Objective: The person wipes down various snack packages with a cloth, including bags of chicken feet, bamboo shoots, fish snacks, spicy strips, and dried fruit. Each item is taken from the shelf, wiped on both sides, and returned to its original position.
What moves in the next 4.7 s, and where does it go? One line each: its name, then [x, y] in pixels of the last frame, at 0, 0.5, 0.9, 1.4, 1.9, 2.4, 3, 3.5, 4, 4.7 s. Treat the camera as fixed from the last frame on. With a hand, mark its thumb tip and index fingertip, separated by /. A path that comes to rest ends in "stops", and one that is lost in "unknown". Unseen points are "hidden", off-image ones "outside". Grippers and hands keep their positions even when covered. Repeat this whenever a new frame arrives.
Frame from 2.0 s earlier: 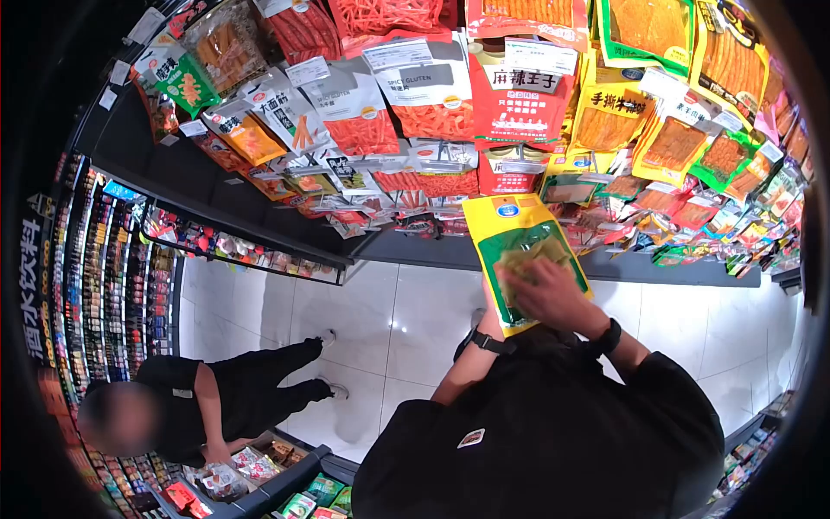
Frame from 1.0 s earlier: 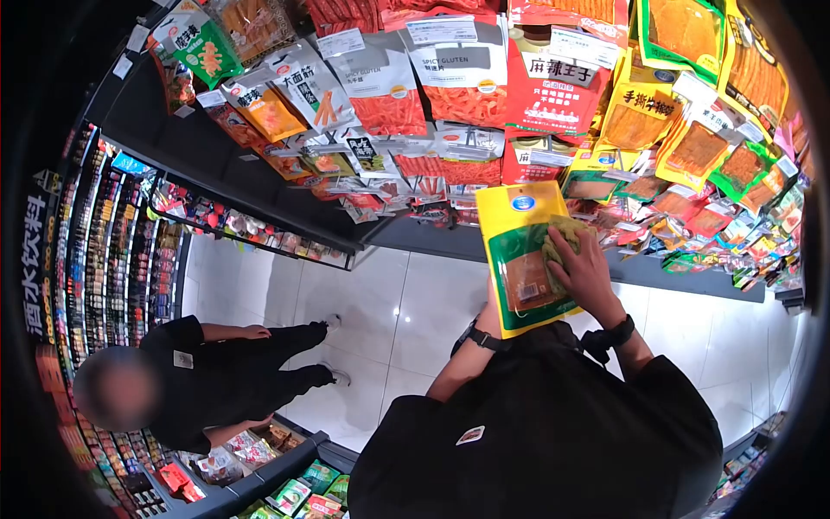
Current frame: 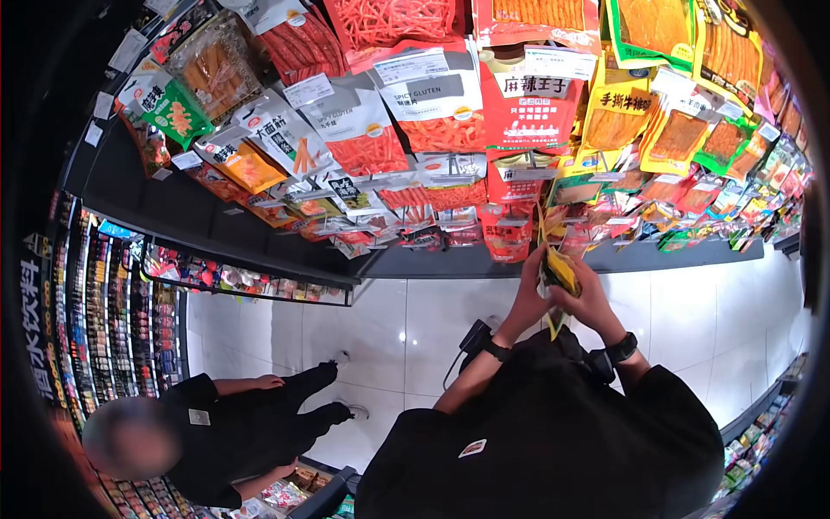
yellow and green snack packet: [555, 270] [584, 258] [598, 207] [595, 182] [591, 184] [590, 186] [594, 190] [596, 187] [596, 191] [594, 185]
green cleaning cloth: [558, 305] [622, 269] hidden hidden hidden hidden hidden hidden hidden [627, 200]
left hand: [568, 294]/[542, 246] [557, 249]/[549, 231] [575, 208]/[573, 206] [574, 178]/[570, 176] [573, 177]/[566, 174] [572, 174]/[564, 171] [573, 172]/[565, 170] [573, 171]/[565, 170] [571, 171]/[562, 169] [573, 166]/[563, 161]
right hand: [557, 288]/[559, 260] [612, 260]/[608, 250] [622, 210]/[622, 203] [617, 181]/[619, 178] [612, 179]/[617, 173] [610, 179]/[615, 172] [614, 177]/[616, 174] [619, 174]/[618, 167] [616, 174]/[615, 168] [628, 188]/[626, 185]

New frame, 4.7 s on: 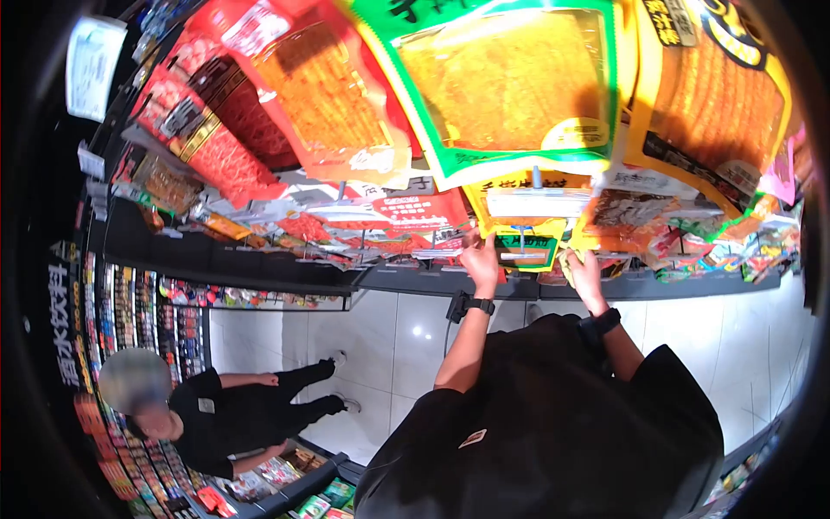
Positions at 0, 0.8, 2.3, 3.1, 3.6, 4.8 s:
green cleaning cloth: [568, 266] [500, 489] outside outside outside outside
left hand: [497, 232]/[486, 226] outside [669, 454]/[665, 454] unknown
right hand: [570, 253]/[572, 246] [514, 490]/[508, 486] outside outside outside outside

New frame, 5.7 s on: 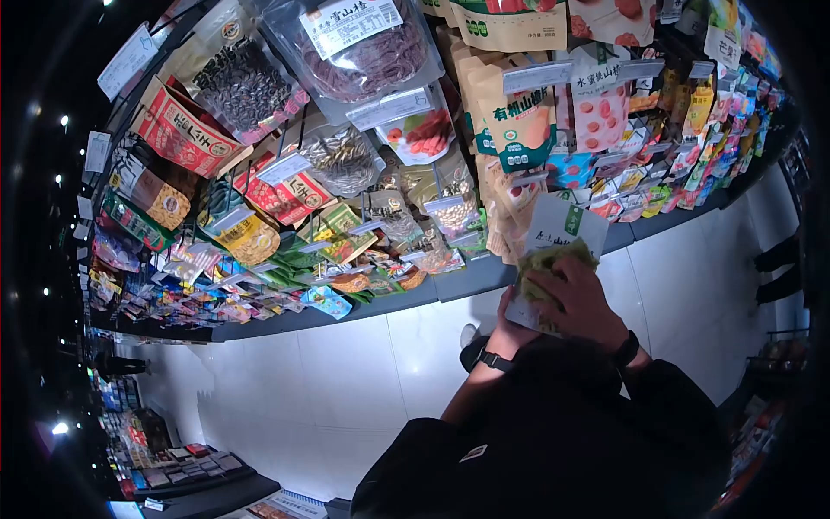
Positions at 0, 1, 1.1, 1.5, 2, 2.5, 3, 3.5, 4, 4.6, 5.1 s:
green cleaning cloth: [551, 266] [560, 262] [562, 245] [537, 279] [528, 267] [547, 279] [552, 272] [571, 275] [582, 262] [590, 275] [557, 286]
white hawthorn strip pouch: [558, 259] [532, 271] [535, 270] [519, 260] [520, 263] [494, 257] [506, 257] [516, 255] [551, 274] [551, 266] [541, 274]
left hand: [503, 287]/[540, 269] [496, 299]/[529, 271] [503, 298]/[536, 271] [496, 282]/[518, 256] [502, 286]/[522, 260] [493, 291]/[499, 252] [512, 268]/[511, 252] [533, 275]/[523, 255] [555, 312]/[556, 280] [553, 292]/[549, 268] [528, 275]/[547, 261]
right hand: [545, 307]/[539, 276] [563, 300]/[552, 277] [561, 285]/[553, 261] [553, 325]/[538, 309] [544, 313]/[534, 304] [566, 310]/[555, 305] [564, 294]/[553, 282] [589, 285]/[575, 284] [591, 265]/[580, 243] [589, 279]/[587, 261] [567, 296]/[560, 273]

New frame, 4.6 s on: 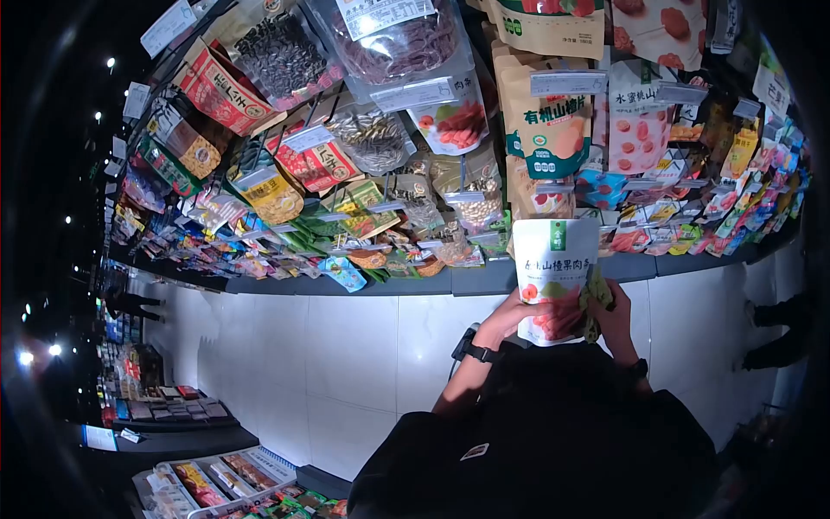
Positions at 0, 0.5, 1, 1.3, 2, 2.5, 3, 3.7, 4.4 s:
green cleaning cloth: [595, 298] [557, 302] [526, 273] [520, 285] [542, 261] [527, 272] [545, 271] [570, 317] [524, 246]
white hawthorn strip pouch: [555, 280] [543, 285] [545, 295] [537, 295] [527, 290] [552, 294] [518, 274] [539, 254] [472, 233]
left hand: [553, 307]/[556, 282] [534, 284]/[557, 274] [528, 296]/[553, 286] [522, 295]/[547, 282] [512, 290]/[533, 273] [537, 288]/[562, 281] [504, 278]/[534, 264] [560, 293]/[528, 242] [452, 200]/[458, 198]
right hand: [593, 302]/[596, 283] [564, 314]/[562, 289] [541, 309]/[531, 282] [537, 321]/[527, 295] [553, 292]/[552, 263] [541, 305]/[531, 290] [557, 307]/[549, 282] [570, 272]/[558, 273] [510, 231]/[513, 225]

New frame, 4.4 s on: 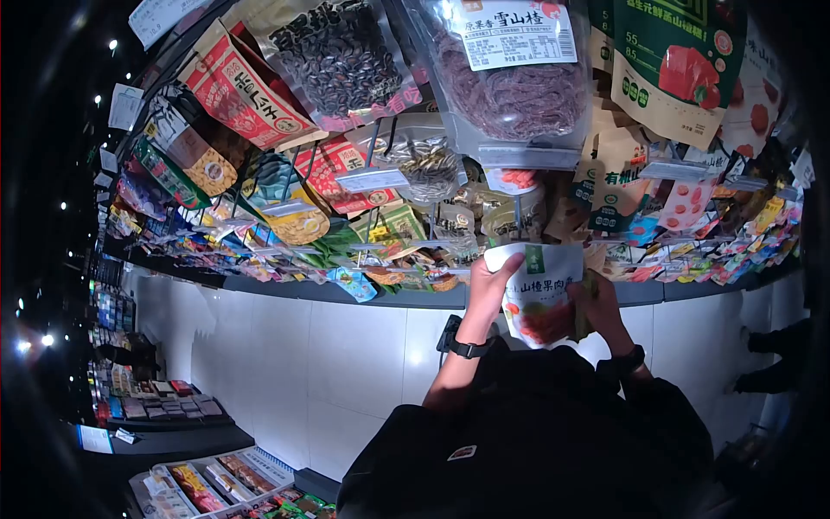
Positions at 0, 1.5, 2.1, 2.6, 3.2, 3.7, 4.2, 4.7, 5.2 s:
green cleaning cloth: [582, 305] [559, 241] [560, 235] [557, 262] [588, 313] [656, 306] [678, 295] [664, 357] [665, 349]
white hawthorn strip pouch: [539, 293] [527, 197] [526, 192] [530, 171] stops
tan and teal hawthorn slice pouch: [620, 179] [620, 179] [620, 179] [620, 179] [620, 179] [627, 193] [653, 230] [626, 324] [570, 360]
left hand: [522, 257]/[527, 254] [499, 159]/[499, 155] [500, 149]/[488, 141] [488, 174]/[481, 172] [615, 217]/[604, 189] [631, 220]/[623, 198] [637, 267]/[636, 241] [600, 346]/[606, 328] [539, 353]/[575, 350]
right hand: [572, 290]/[573, 281] [556, 209]/[560, 198] [562, 209]/[570, 201] [559, 261]/[564, 249] [591, 302]/[593, 292] [667, 289]/[666, 281] [686, 285]/[684, 271] [669, 329]/[664, 316] [664, 355]/[688, 327]

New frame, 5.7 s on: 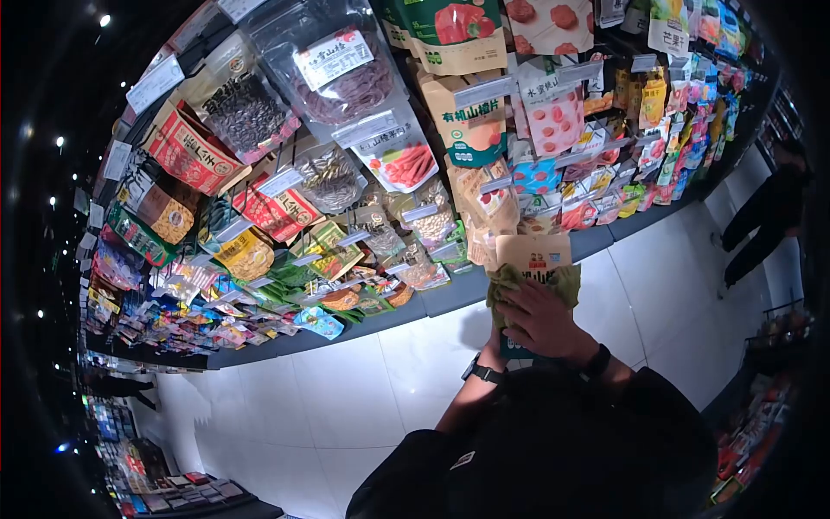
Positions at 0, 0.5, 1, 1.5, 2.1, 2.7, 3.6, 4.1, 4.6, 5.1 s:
green cleaning cloth: [529, 289] [590, 260] [586, 241] [578, 254] [553, 268] [546, 267] [540, 260] [565, 292] [571, 256] [561, 238]
tan and teal hawthorn slice pouch: [534, 298] [584, 290] [558, 280] [539, 271] [545, 261] [521, 264] [527, 263] [542, 260] [528, 270] hidden
left hand: [504, 305]/[523, 290] [552, 287]/[579, 274] [528, 285]/[555, 267] [532, 272]/[551, 258] [530, 258]/[548, 243] [510, 267]/[528, 251] [513, 265]/[536, 248] [555, 273]/[526, 240] [515, 274]/[532, 264] unknown
right hand: [516, 322]/[511, 297] [581, 299]/[571, 285] [595, 271]/[584, 250] [566, 294]/[554, 275] [548, 314]/[536, 306] [556, 313]/[535, 305] [538, 297]/[521, 286] [552, 259]/[550, 246] [560, 245]/[554, 245] [582, 228]/[571, 201]

